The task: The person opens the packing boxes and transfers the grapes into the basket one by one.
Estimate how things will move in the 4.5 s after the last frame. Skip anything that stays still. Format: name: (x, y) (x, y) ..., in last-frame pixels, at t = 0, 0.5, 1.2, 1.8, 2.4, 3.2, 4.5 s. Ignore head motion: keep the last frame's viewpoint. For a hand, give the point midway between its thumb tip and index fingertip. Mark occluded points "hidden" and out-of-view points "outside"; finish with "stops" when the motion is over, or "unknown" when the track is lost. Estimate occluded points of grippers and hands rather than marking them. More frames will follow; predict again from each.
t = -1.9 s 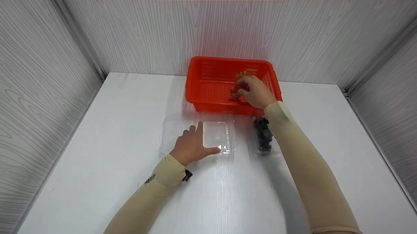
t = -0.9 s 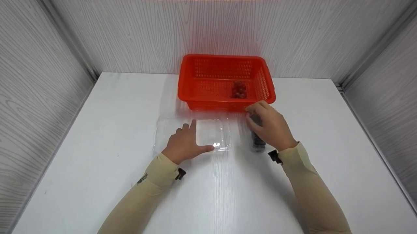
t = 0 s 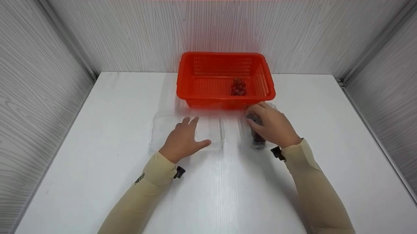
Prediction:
empty clear plastic clamshell box: (188, 131) (183, 130) (180, 129) (168, 128) (157, 130) (149, 129) (149, 129)
clear plastic clamshell box for dark grapes: (259, 129) (259, 128) (259, 128) (257, 127) (243, 129) (235, 130) (233, 129)
bunch of dark purple grapes: (257, 129) (257, 130) (256, 128) (254, 127) (240, 129) (234, 128) (232, 127)
left hand: (201, 127) (203, 115) (230, 131) (221, 135) (215, 130) (235, 135) (235, 138)
right hand: (244, 116) (247, 115) (250, 121) (251, 124) (241, 131) (249, 116) (248, 122)

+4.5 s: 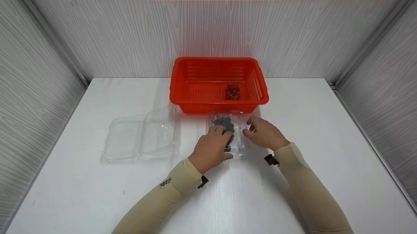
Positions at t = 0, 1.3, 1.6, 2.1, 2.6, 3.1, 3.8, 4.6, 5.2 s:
right hand: (242, 126) (242, 133) (240, 137) (238, 140) (239, 142) (239, 144) stops

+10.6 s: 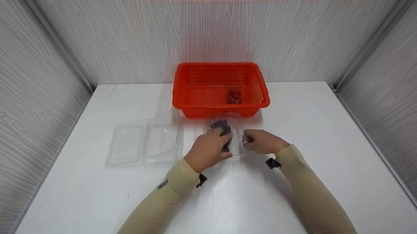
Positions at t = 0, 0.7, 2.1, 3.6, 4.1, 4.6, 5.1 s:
left hand: (230, 142) (236, 141) (238, 139) (236, 144) stops

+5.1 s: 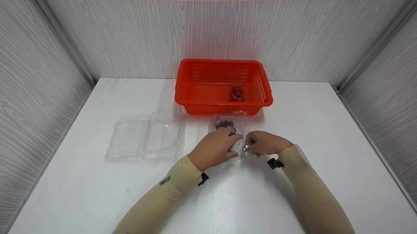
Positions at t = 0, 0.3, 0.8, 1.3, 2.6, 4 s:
left hand: (237, 143) (236, 143) (237, 142) (239, 140) (243, 150) (207, 119)

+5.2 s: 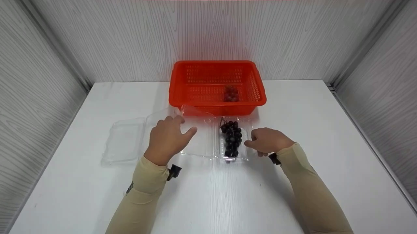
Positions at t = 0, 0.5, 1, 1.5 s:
left hand: (187, 123) (186, 126) (185, 128) (203, 120)
right hand: (248, 142) (247, 142) (250, 138) (244, 130)

